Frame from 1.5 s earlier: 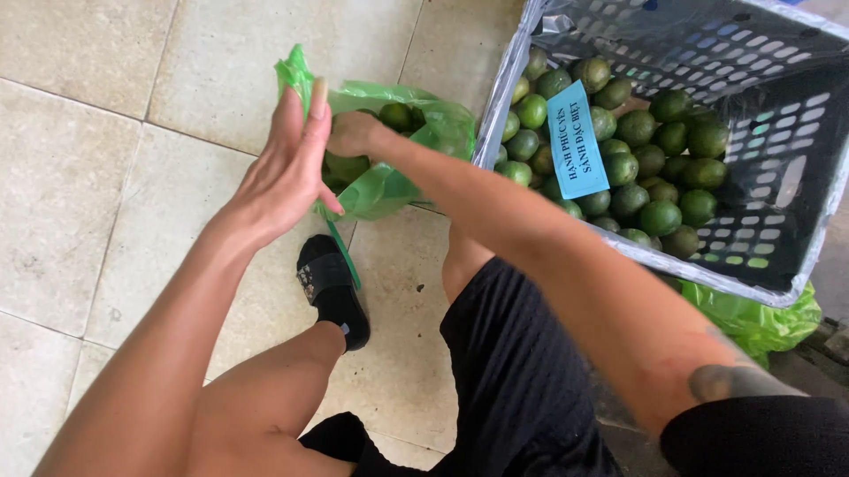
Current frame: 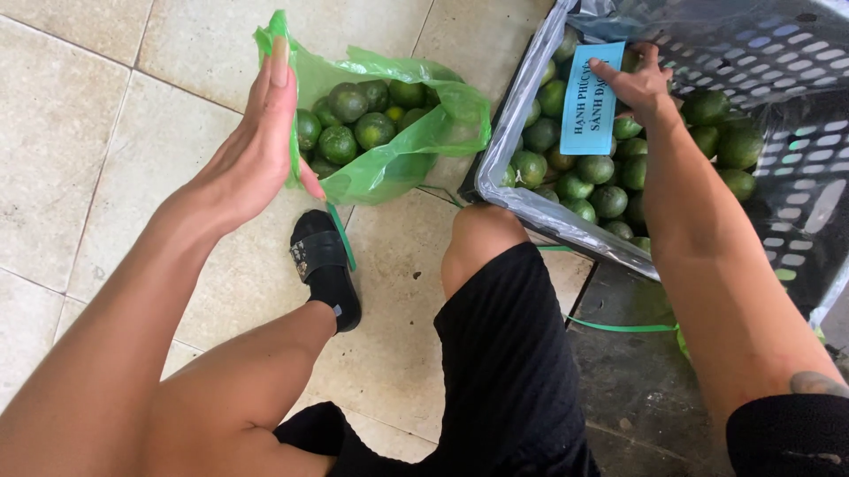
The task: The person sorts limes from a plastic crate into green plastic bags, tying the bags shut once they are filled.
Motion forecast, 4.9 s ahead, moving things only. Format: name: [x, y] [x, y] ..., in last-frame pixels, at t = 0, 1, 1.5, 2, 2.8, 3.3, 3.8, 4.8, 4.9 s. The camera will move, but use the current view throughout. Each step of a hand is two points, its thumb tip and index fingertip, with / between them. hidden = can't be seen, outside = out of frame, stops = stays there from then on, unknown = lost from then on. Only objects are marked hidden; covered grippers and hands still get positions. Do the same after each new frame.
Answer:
green plastic bag: [371, 130] [367, 141] [378, 148] [370, 147] [366, 134] [353, 128] stops
blue paper label: [592, 99] [665, 123] [636, 176] [610, 191] stops
handful of limes: [634, 62] [704, 144] [673, 188] [563, 101] [322, 106] stops
handful of limes: hidden hidden hidden hidden hidden [579, 98] [598, 85] hidden hidden
left hand: [287, 71]/[280, 28] [292, 48]/[278, 36] [310, 61]/[290, 34] [309, 67]/[276, 42] [281, 85]/[267, 44] [274, 74]/[257, 41] [278, 75]/[251, 39] [253, 74]/[239, 44] [249, 83]/[235, 46]
right hand: [594, 61]/[642, 44] [697, 65]/[659, 97] [669, 141]/[678, 162] [567, 50]/[546, 35] [586, 73]/[594, 41] [559, 118]/[586, 50] [573, 99]/[596, 39] [580, 7]/[574, 12] [539, 74]/[566, 44]

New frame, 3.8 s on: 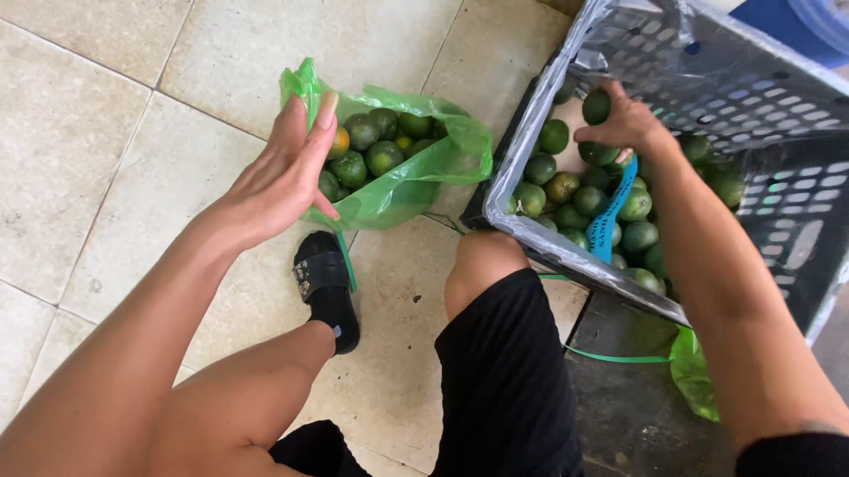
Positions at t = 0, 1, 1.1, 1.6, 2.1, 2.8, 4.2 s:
green plastic bag: [387, 152] [384, 155] [387, 151] [391, 149] [405, 165] [410, 162] [393, 166]
handful of limes: hidden [554, 136] [551, 135] [572, 115] [350, 184] [369, 177] hidden
handful of limes: hidden hidden hidden hidden [546, 177] [529, 159] [369, 139]
left hand: [335, 107]/[300, 75] [316, 106]/[290, 79] [310, 113]/[286, 79] [335, 101]/[301, 68] [345, 110]/[300, 78] [359, 113]/[319, 80] [342, 119]/[298, 77]
right hand: [576, 139]/[596, 88] [583, 61]/[578, 65] [543, 116]/[567, 90] [556, 106]/[579, 76] [307, 166]/[325, 156] [522, 165]/[526, 125] [569, 45]/[573, 49]

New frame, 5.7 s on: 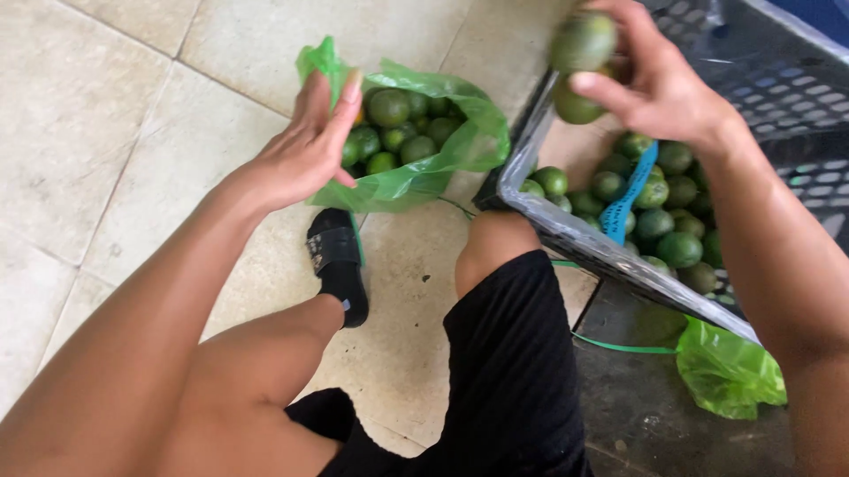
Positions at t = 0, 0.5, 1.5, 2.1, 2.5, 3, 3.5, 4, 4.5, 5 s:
green plastic bag: [405, 133] [400, 151] [412, 136] [386, 151] [391, 136] [396, 129] [395, 132] [401, 139] [416, 143] [406, 140]
blue paper label: [629, 195] [629, 195] [629, 195] [629, 195] [629, 195] [629, 195] [629, 195] [629, 195] [624, 199] [738, 156]
handful of limes: [584, 66] [382, 100] hidden hidden hidden hidden hidden hidden hidden hidden
handful of limes: [544, 186] [551, 176] [558, 164] [432, 112] [367, 98] [367, 98] [367, 98] hidden hidden hidden
handful of limes: hidden hidden hidden hidden [578, 107] [575, 136] [634, 66] [342, 123] hidden hidden
left hand: [355, 83]/[323, 47] [358, 74]/[324, 55] [368, 80]/[307, 80] [330, 67]/[324, 83] [285, 28]/[290, 48] [291, 29]/[301, 43] [297, 43]/[306, 72] [290, 26]/[288, 23] [359, 80]/[343, 97] [350, 111]/[340, 141]
right hand: [576, 83]/[588, 19] [378, 102]/[365, 80] [542, 163]/[559, 133] [407, 112]/[417, 75] [410, 87]/[386, 55] [551, 164]/[589, 100] [635, 51]/[667, 9] [326, 150]/[337, 92] [611, 179]/[634, 150] [651, 101]/[668, 75]

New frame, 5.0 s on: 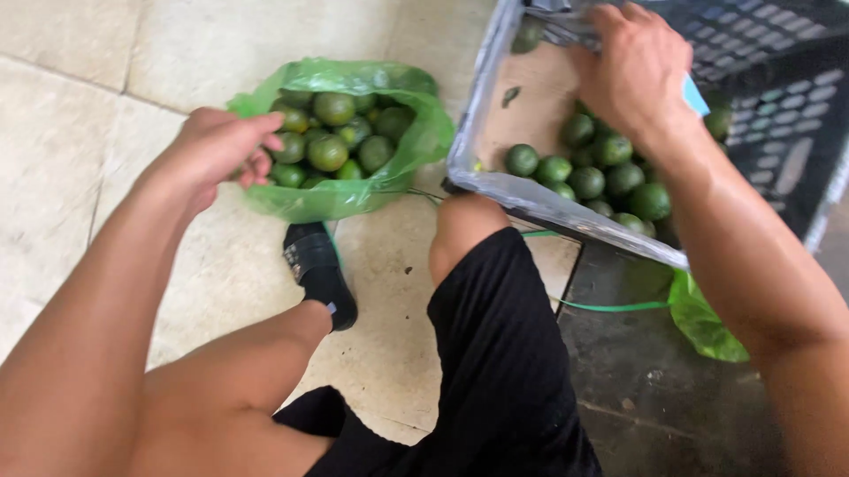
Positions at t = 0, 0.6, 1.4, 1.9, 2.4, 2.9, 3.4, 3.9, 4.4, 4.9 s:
green plastic bag: [342, 139] [308, 146] [273, 200] [263, 209] [290, 177] [314, 177] [248, 215] [242, 203] [254, 194] [206, 209]
blue paper label: [694, 95] [602, 85] stops
left hand: [277, 120]/[276, 152] [223, 162]/[232, 178] [219, 23]/[228, 47] [177, 34]/[242, 94] [250, 140]/[238, 127] [268, 156]/[260, 171] [173, 171]/[178, 181] [182, 122]/[186, 139] [188, 143]/[192, 152] [205, 186]/[206, 181]
right hand: [583, 56]/[596, 26] [362, 98]/[376, 103] [188, 158]/[214, 167] [162, 111]/[177, 136] [262, 89]/[263, 104] [262, 123]/[268, 124] [198, 173]/[215, 180] [234, 177]/[278, 191] [304, 224]/[319, 221] [167, 162]/[188, 167]

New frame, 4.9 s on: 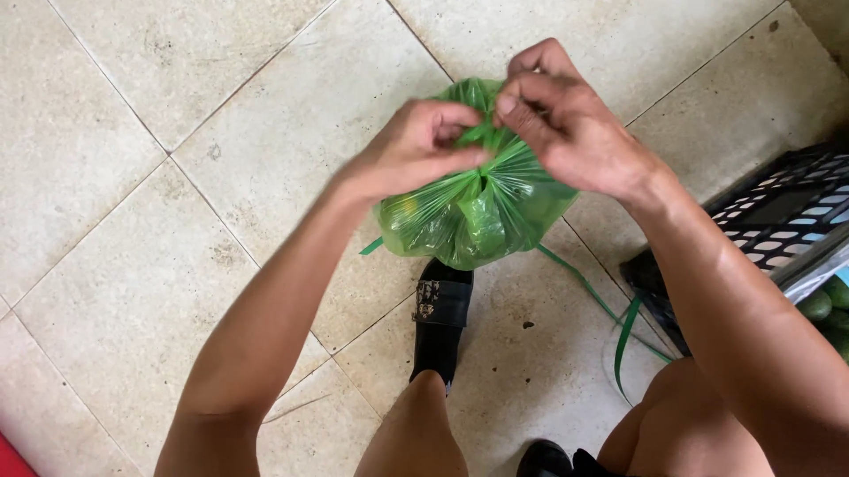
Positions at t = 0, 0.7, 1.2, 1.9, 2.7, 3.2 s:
green plastic bag: [475, 186] [501, 168] [505, 162] [494, 164] [497, 167] [508, 170]
left hand: [487, 158]/[487, 151] [503, 129]/[534, 97] [448, 74]/[442, 81] [474, 168]/[477, 158] [461, 172]/[472, 157] [450, 171]/[474, 166]
right hand: [498, 116]/[501, 130] [484, 154]/[477, 163] [480, 146]/[481, 170] [491, 182]/[485, 176] [488, 159]/[494, 155] [553, 212]/[544, 215]

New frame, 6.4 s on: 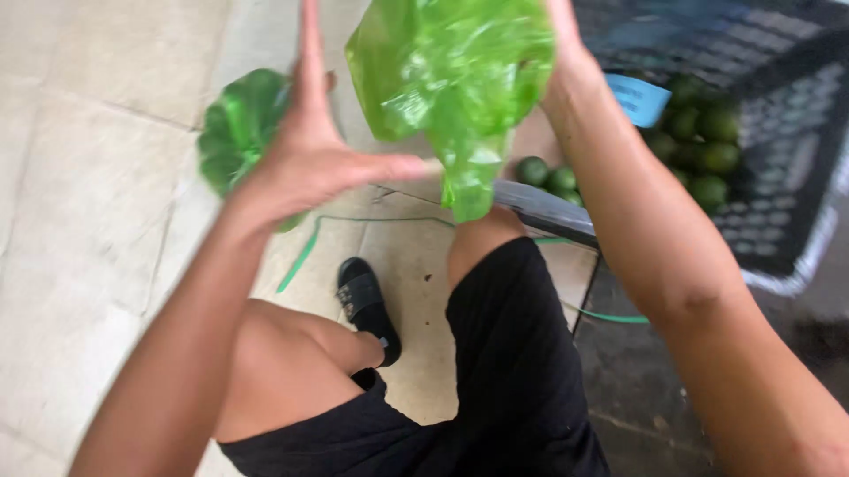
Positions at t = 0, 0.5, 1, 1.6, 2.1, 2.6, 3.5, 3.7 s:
yellow-green plastic bag: [451, 80] [349, 130] [328, 108] [328, 141] [331, 171] [278, 156] [342, 125] [349, 130]
handful of limes: hidden hidden hidden hidden [590, 144] [397, 114] hidden hidden
left hand: [412, 163]/outside [316, 144]/[244, 72] [273, 109]/[244, 59] [227, 110]/[229, 116] [254, 101]/[274, 122] [250, 90]/[276, 66] [271, 70]/[269, 33] [283, 71]/[281, 27]
right hand: outside [370, 54]/[349, 79] [358, 76]/[401, 6] [460, 46]/[462, 32] [576, 161]/[593, 122] [370, 87]/[370, 86] [621, 203]/[636, 160] [623, 203]/[633, 159]

